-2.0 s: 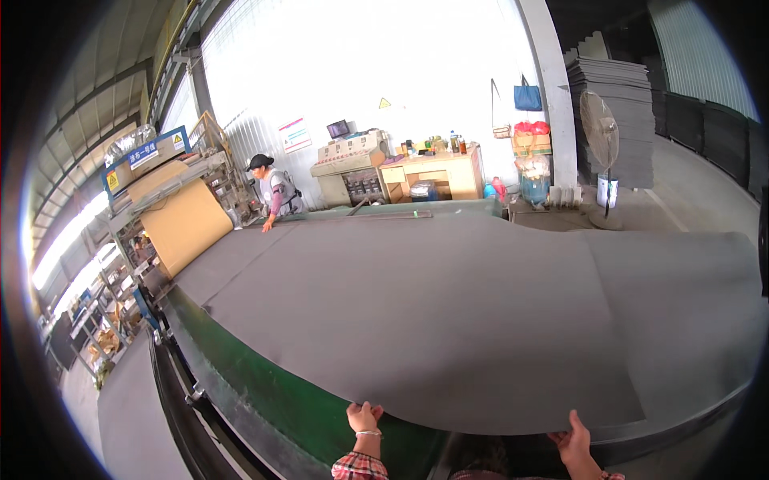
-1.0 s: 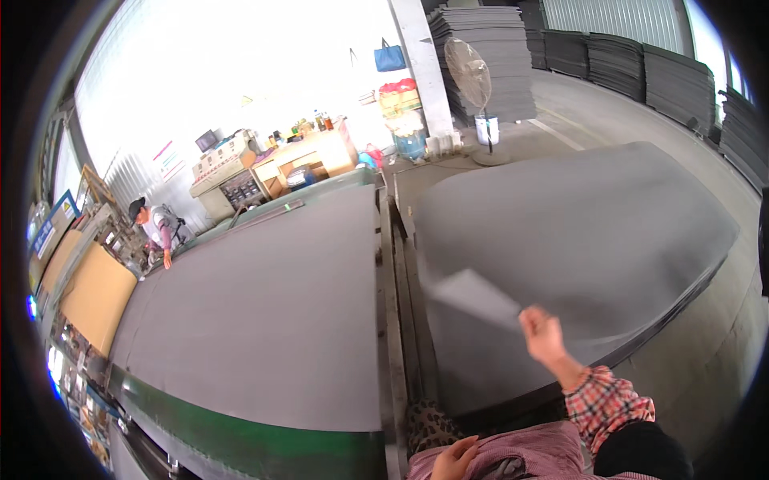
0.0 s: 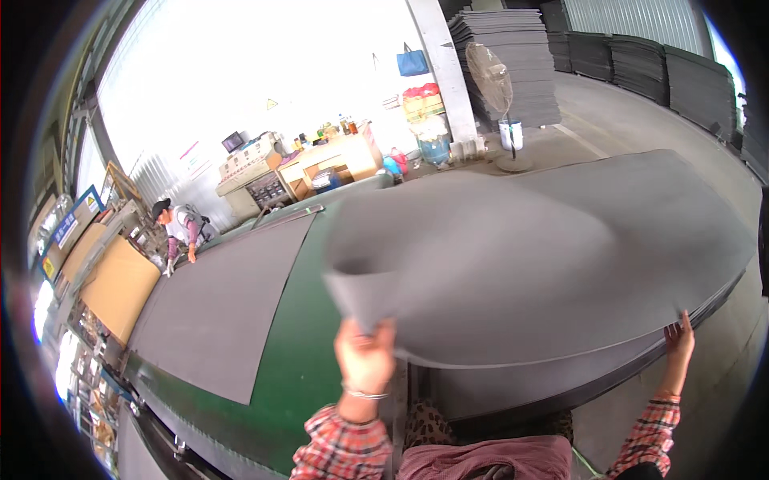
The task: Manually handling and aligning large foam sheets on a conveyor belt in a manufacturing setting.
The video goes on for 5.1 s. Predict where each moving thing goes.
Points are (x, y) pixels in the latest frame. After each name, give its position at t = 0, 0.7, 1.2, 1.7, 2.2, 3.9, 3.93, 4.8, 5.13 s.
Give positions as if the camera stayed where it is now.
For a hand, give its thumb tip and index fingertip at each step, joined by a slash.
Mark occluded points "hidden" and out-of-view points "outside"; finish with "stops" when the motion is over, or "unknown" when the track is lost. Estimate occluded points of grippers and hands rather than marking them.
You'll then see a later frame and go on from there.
large gray foam sheet: (535, 258) (403, 313) (365, 305) (336, 320) (324, 314) (143, 322) stops
large gray foam sheet: (517, 386) (517, 386) (517, 386) (517, 386) (517, 386) (517, 386) (517, 386) (568, 283) (589, 244)
left hand: (383, 324)/(375, 312) (378, 419)/(383, 412) (343, 408)/(347, 405) (343, 409)/(347, 404) (287, 399)/(291, 398) (386, 443)/(378, 430) (387, 444)/(379, 431) (493, 380)/(472, 374) (485, 303)/(474, 265)
right hand: (684, 312)/(680, 313) (495, 397)/(484, 393) (526, 358)/(522, 359) (573, 355)/(565, 366) (446, 390)/(442, 391) (500, 414)/(496, 399) (500, 415)/(496, 399) (502, 389)/(505, 388) (642, 309)/(672, 310)

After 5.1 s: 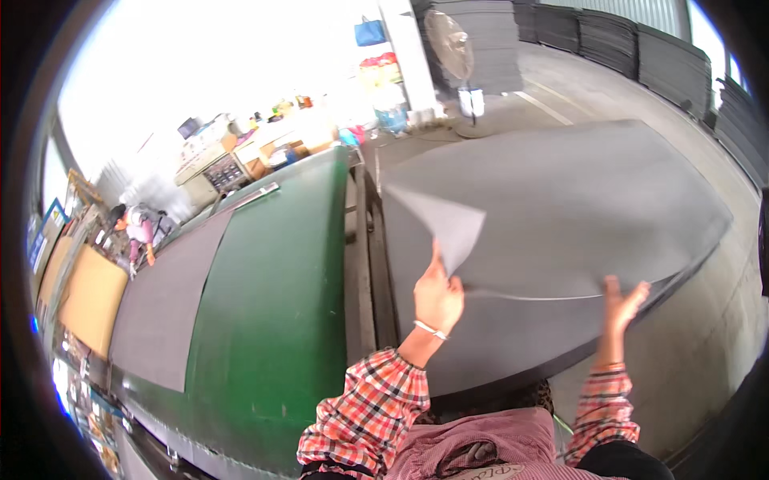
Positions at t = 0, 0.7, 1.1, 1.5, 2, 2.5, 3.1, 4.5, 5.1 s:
large gray foam sheet: (559, 216) (261, 276) (207, 322) (236, 301) (225, 324) (115, 330) stops
large gray foam sheet: (505, 342) (505, 342) (505, 342) (505, 342) (505, 342) (505, 342) (542, 246) (365, 291) (294, 298)
left hand: (450, 279)/(436, 239) (182, 385)/(187, 388) (281, 396)/(284, 394) (265, 381)/(271, 381) (260, 404)/(255, 403) (285, 412)/(273, 404) (454, 399)/(430, 377) (366, 400)/(373, 392) (298, 398)/(300, 394)
right hand: (614, 280)/(646, 283) (555, 284)/(545, 281) (409, 350)/(395, 358) (358, 342)/(356, 346) (468, 356)/(458, 356) (471, 392)/(462, 368) (474, 355)/(483, 357) (458, 386)/(452, 373) (559, 280)/(545, 277)

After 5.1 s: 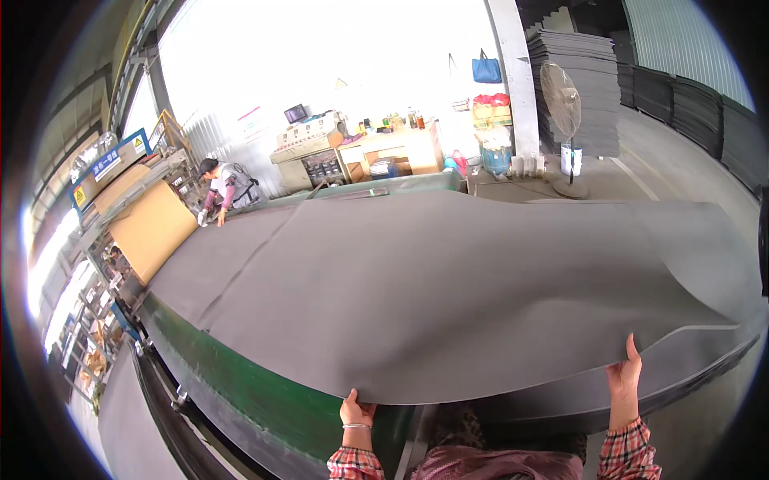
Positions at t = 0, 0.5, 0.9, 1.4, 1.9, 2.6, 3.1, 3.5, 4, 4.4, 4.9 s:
large gray foam sheet: (433, 288) (397, 284) (398, 288) (373, 292) (208, 270) stops
large gray foam sheet: (709, 252) (709, 252) (709, 252) (709, 252) (709, 252) (709, 252) (638, 302) (644, 276) (525, 296) (440, 306) (412, 302)
left hand: (354, 390)/(358, 387) (318, 381)/(323, 379) (370, 388)/(374, 388) (315, 383)/(293, 379) (452, 436)/(454, 426) (461, 444)/(465, 434) (525, 394)/(504, 395) (553, 290)/(552, 276) (258, 349)/(260, 343) (387, 391)/(389, 388) (319, 380)/(321, 379)
right hand: (633, 334)/(622, 330) (565, 307)/(555, 297) (492, 376)/(489, 376) (529, 394)/(537, 384) (529, 425)/(526, 396) (532, 418)/(530, 400) (539, 405)/(540, 403) (666, 339)/(683, 333) (634, 368)/(627, 365) (481, 397)/(474, 388) (592, 375)/(585, 376)

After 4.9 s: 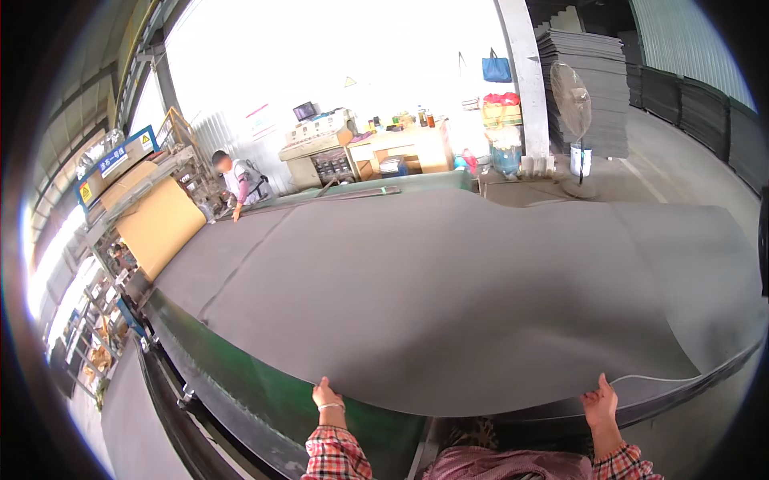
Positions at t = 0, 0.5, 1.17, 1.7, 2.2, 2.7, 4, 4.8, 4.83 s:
large gray foam sheet: (433, 294) (408, 288) (215, 259) stops
large gray foam sheet: (703, 276) (703, 276) (703, 276) (656, 257) (663, 284) (698, 239) (454, 282) (422, 293) (416, 294)
left hand: (328, 377)/(331, 377) (410, 387)/(415, 384) (429, 419)/(422, 408) (495, 431)/(496, 420) (543, 364)/(508, 367) (519, 280)/(516, 272) (368, 384)/(371, 380) (367, 397)/(368, 396) (361, 398)/(362, 397)
right hand: (607, 374)/(599, 374) (582, 357)/(569, 348) (561, 412)/(562, 404) (613, 352)/(614, 354) (569, 391)/(571, 391) (715, 348)/(719, 350) (583, 366)/(579, 368) (535, 379)/(535, 374) (537, 378)/(537, 374)

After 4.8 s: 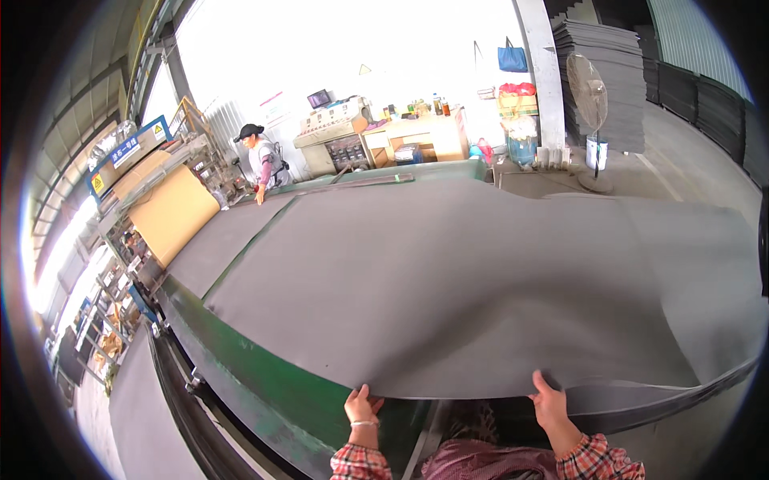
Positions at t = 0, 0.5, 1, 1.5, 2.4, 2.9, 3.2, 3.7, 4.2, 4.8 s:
large gray foam sheet: (423, 282) (395, 285) (374, 284) (225, 247) stops
large gray foam sheet: (703, 282) (703, 282) (703, 282) (656, 288) (673, 241) (546, 276) (489, 277) (449, 289) (431, 283) (405, 283)
left hand: (366, 386)/(367, 385) (293, 362)/(282, 361) (359, 380)/(348, 365) (459, 423)/(456, 408) (590, 268)/(587, 217) (271, 314)/(271, 314) (356, 374)/(357, 370) (327, 369)/(326, 365) (366, 372)/(360, 365) (415, 393)/(390, 376)
right hand: (541, 372)/(542, 368) (545, 386)/(548, 380) (542, 420)/(542, 396) (593, 338)/(599, 351) (716, 340)/(712, 340) (674, 381)/(668, 372) (585, 348)/(578, 338) (631, 374)/(620, 373) (595, 379)/(590, 376) (547, 392)/(541, 400)

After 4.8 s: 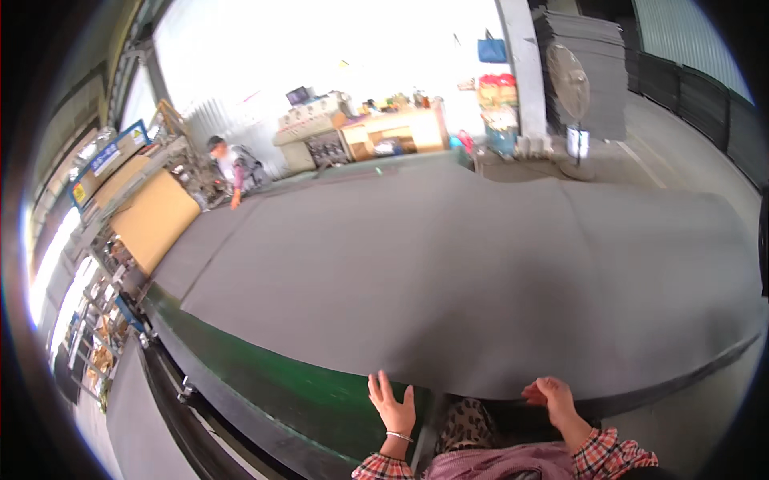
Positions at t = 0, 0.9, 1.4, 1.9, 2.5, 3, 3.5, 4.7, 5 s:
large gray foam sheet: (390, 276) (216, 245) stops
large gray foam sheet: (673, 276) (636, 301) (632, 300) (641, 278) (685, 241) (587, 230) (440, 268) (334, 291) (325, 285)
left hand: (408, 388)/(381, 373) (445, 420)/(438, 397) (503, 434)/(501, 421) (546, 370)/(520, 363) (613, 217)/(606, 209) (347, 224)/(341, 253) (309, 390)/(297, 385) (321, 402)/(298, 393) (268, 373)/(248, 376)
right hand: (542, 379)/(536, 387) (596, 397)/(598, 379) (598, 387)/(600, 383) (611, 371)/(613, 372) (673, 284)/(674, 284) (700, 307)/(690, 305) (501, 362)/(492, 363) (450, 371)/(444, 368) (434, 442)/(426, 433)

